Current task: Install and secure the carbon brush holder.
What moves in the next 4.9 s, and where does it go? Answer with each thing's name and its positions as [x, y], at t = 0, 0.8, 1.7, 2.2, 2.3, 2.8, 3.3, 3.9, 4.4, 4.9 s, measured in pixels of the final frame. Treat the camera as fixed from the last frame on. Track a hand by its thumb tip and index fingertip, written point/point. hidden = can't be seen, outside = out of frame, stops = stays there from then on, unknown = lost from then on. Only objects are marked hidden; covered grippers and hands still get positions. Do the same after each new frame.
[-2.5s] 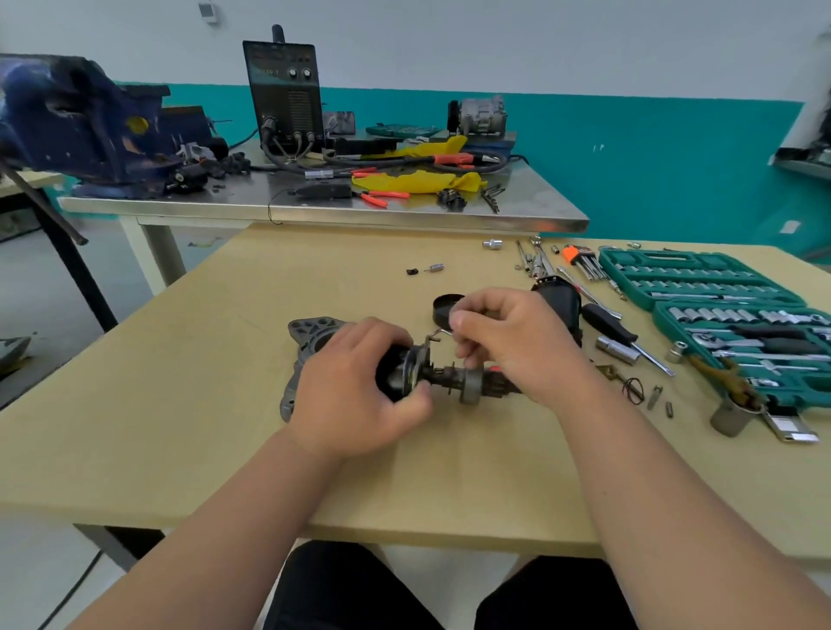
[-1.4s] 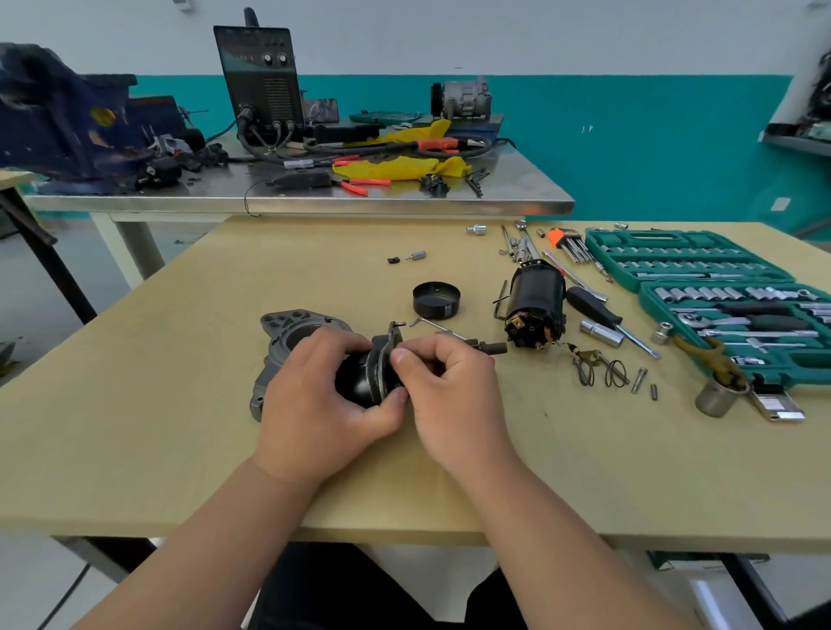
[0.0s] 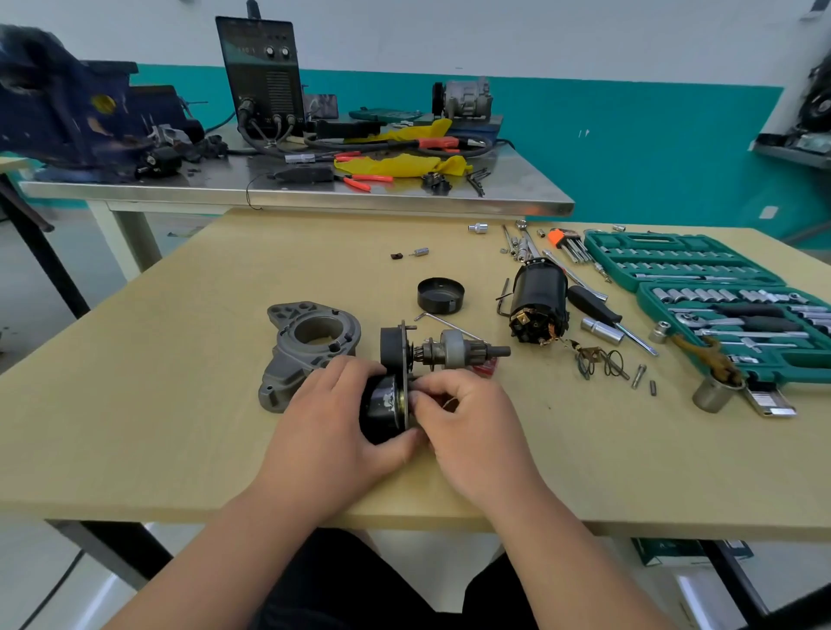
starter drive assembly with black solenoid and pinion shaft: [400, 373] [399, 367] [444, 346] [418, 357] [411, 353] [412, 354] [418, 362] [420, 361] [422, 363] [418, 356]
small metal screw: hidden hidden hidden hidden hidden hidden hidden [439, 428] [466, 409] hidden
left hand: [422, 431]/[390, 374] [399, 420]/[379, 378] [441, 388]/[436, 335] [445, 415]/[408, 356] [439, 408]/[398, 353] [431, 407]/[402, 352] [452, 428]/[414, 364] [449, 415]/[412, 356] [449, 421]/[411, 363] [456, 416]/[412, 359]
right hand: [409, 390]/[399, 390] [449, 391]/[429, 392] [468, 383]/[445, 372] [480, 369]/[445, 370] [479, 378]/[440, 362] [430, 343]/[423, 346] [439, 356]/[427, 351] [429, 414]/[436, 404] [463, 398]/[461, 407] [433, 354]/[415, 347]

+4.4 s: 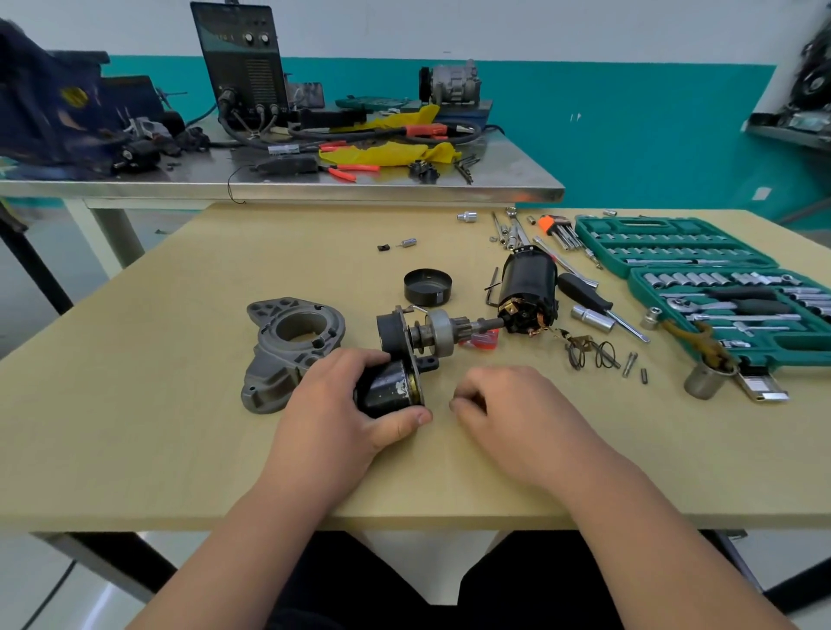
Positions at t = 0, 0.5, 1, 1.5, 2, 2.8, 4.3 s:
starter drive assembly with black solenoid and pinion shaft: [405, 359] [399, 352] [396, 348] [397, 350] [392, 347] [400, 347] [422, 337]
left hand: [434, 418]/[395, 358] [438, 414]/[394, 355] [425, 405]/[389, 359] [430, 408]/[391, 357] [438, 409]/[385, 360] [441, 412]/[402, 364] [434, 378]/[417, 344]
right hand: [449, 392]/[448, 401] [416, 349]/[398, 341] [411, 350]/[399, 348] [418, 356]/[401, 349] [415, 360]/[396, 347] [419, 377]/[403, 357] [415, 354]/[424, 381]

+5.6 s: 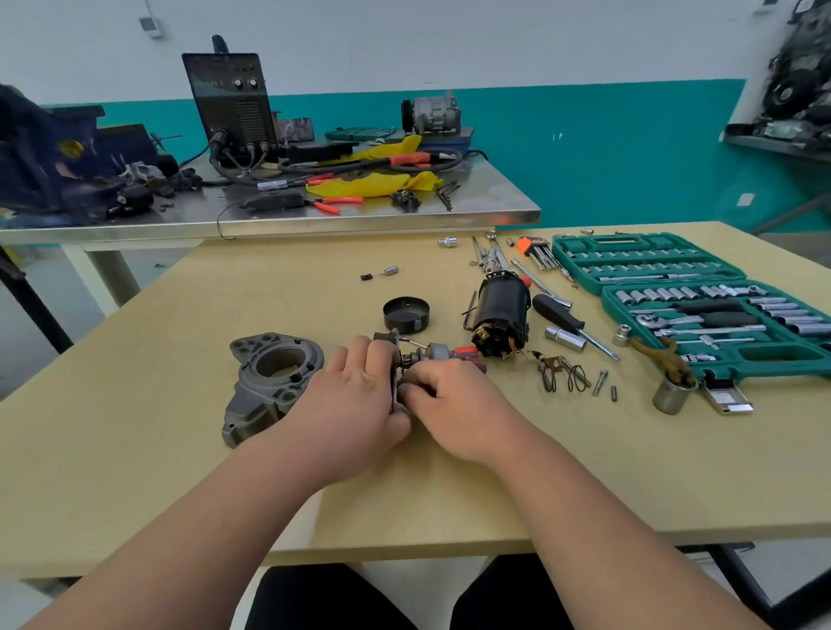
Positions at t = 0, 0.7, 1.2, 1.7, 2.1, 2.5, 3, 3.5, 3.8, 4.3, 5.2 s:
starter drive assembly with black solenoid and pinion shaft: [399, 365] [377, 361] [338, 340] [319, 339] [321, 346] [321, 364] [320, 368] [318, 372] [318, 372] [320, 373] [347, 370]
silver hex key: [414, 343] [414, 343] [414, 343] [395, 300] [340, 337] [357, 431] [361, 422] [327, 389] [322, 388] [311, 400] [348, 396]
left hand: [406, 393]/[397, 349] [385, 390]/[377, 349] [343, 364]/[330, 329] [324, 361]/[306, 326] [328, 367]/[313, 329] [326, 386]/[314, 344] [327, 390]/[312, 348] [328, 395]/[313, 351] [330, 396]/[313, 352] [329, 395]/[315, 351] [352, 391]/[342, 350]
right hand: [399, 384]/[403, 408] [389, 347]/[409, 379] [441, 313]/[447, 316] [426, 317]/[435, 325] [377, 338]/[359, 339] [375, 396]/[362, 395] [388, 412]/[389, 412] [352, 382]/[346, 386] [349, 384]/[347, 387] [347, 385]/[349, 387] [368, 382]/[375, 385]

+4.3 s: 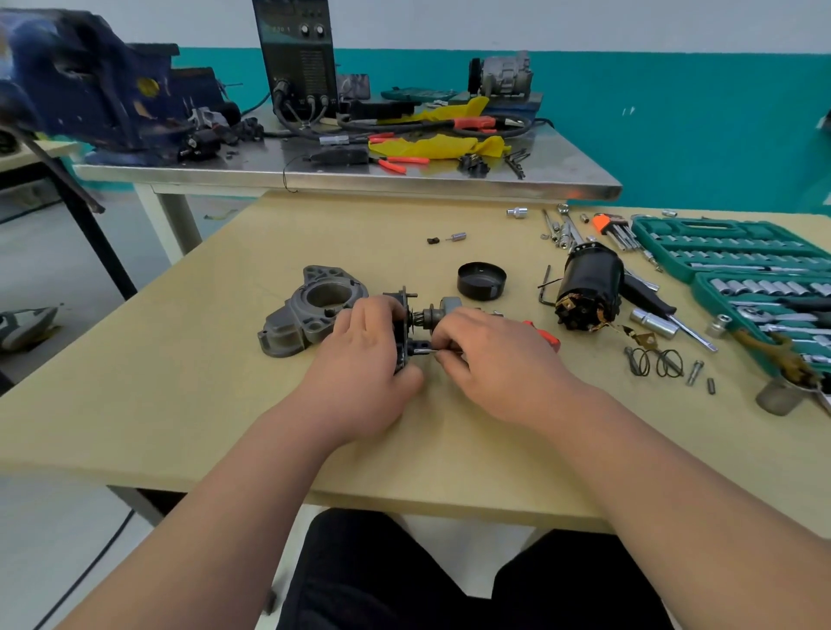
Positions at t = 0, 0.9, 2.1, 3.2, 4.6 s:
starter drive assembly with black solenoid and pinion shaft: [406, 329] [434, 329] [420, 329] [438, 331] [439, 330]
silver hex key: [427, 351] [474, 352] [472, 323] [485, 351] [473, 348]
left hand: [415, 352]/[402, 307] [437, 351]/[430, 308] [415, 342]/[407, 298] [443, 355]/[438, 312] [449, 350]/[437, 301]
right hand: [433, 345]/[433, 347] [455, 343]/[459, 348] [442, 319]/[436, 330] [449, 350]/[456, 349] [449, 345]/[455, 351]

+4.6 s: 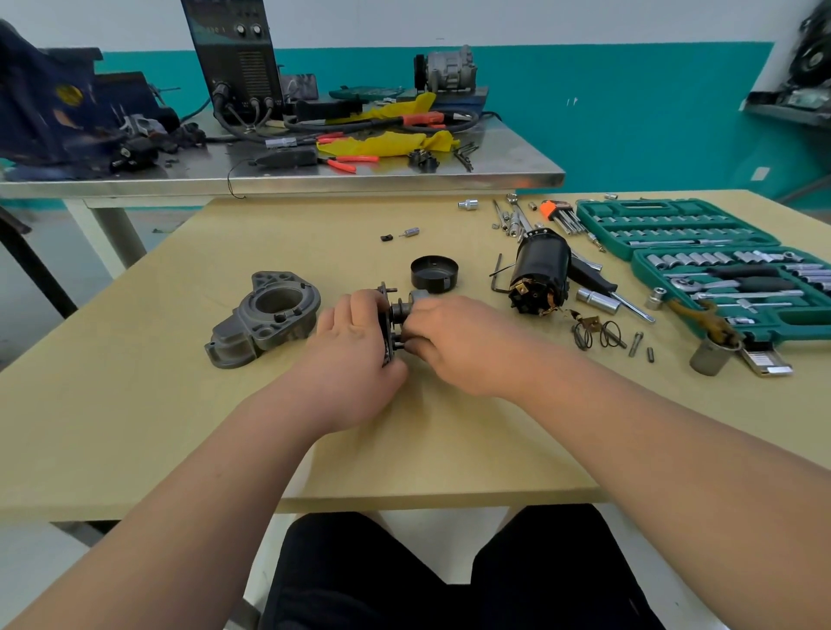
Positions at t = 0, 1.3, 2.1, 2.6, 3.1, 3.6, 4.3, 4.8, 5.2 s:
starter drive assembly with black solenoid and pinion shaft: [390, 325] [390, 326] [389, 329] [404, 311] [400, 324] [388, 332] stops
silver hex key: [406, 338] [402, 338] [413, 337] [441, 311] [413, 281] [432, 285] [417, 309] [406, 345] [407, 301]
left hand: [401, 344]/[386, 296] [399, 346]/[386, 301] [401, 346]/[386, 304] [449, 348]/[440, 357] [412, 339]/[414, 351] [410, 374]/[388, 313] [393, 360]/[378, 318] stops
right hand: [401, 339]/[409, 344] [395, 341]/[404, 341] [411, 330]/[415, 333] [423, 272]/[423, 269] [417, 331]/[411, 334] [420, 325]/[421, 336] [403, 340]/[415, 345] [401, 350]/[412, 354] [399, 342]/[397, 335]

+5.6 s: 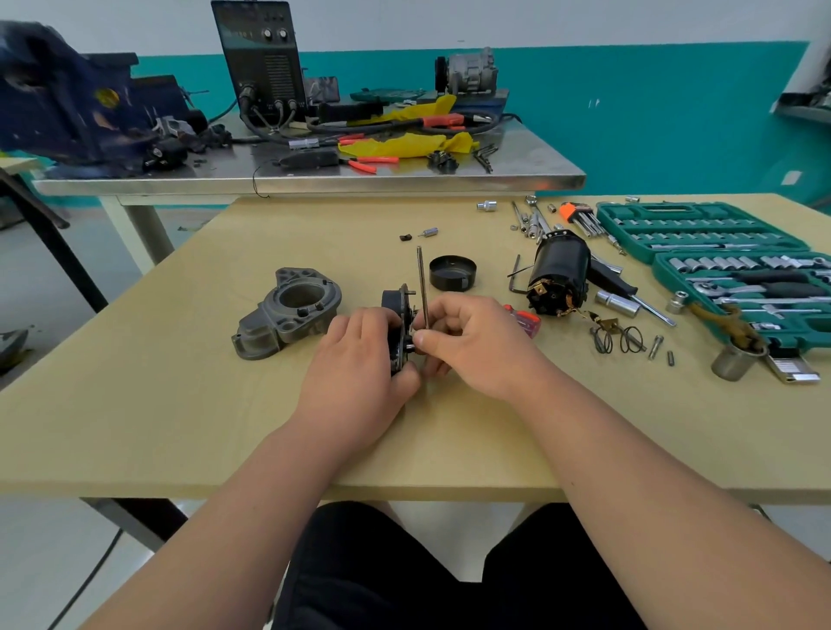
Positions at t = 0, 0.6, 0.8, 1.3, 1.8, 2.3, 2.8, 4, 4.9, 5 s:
left hand: [410, 358]/[393, 318] [411, 355]/[394, 316] [412, 357]/[394, 318] [410, 357]/[393, 319] [411, 358]/[394, 319] [412, 358]/[393, 322] [421, 334]/[402, 327] [393, 326]/[398, 325] [411, 350]/[412, 330] [410, 346]/[413, 331]
right hand: [416, 336]/[414, 333] [407, 332]/[430, 344] [408, 336]/[429, 348] [405, 334]/[417, 359] [404, 331]/[421, 364] [413, 340]/[432, 362] [405, 336]/[427, 370] [431, 345]/[415, 345] [418, 331]/[413, 364] [418, 336]/[435, 379]

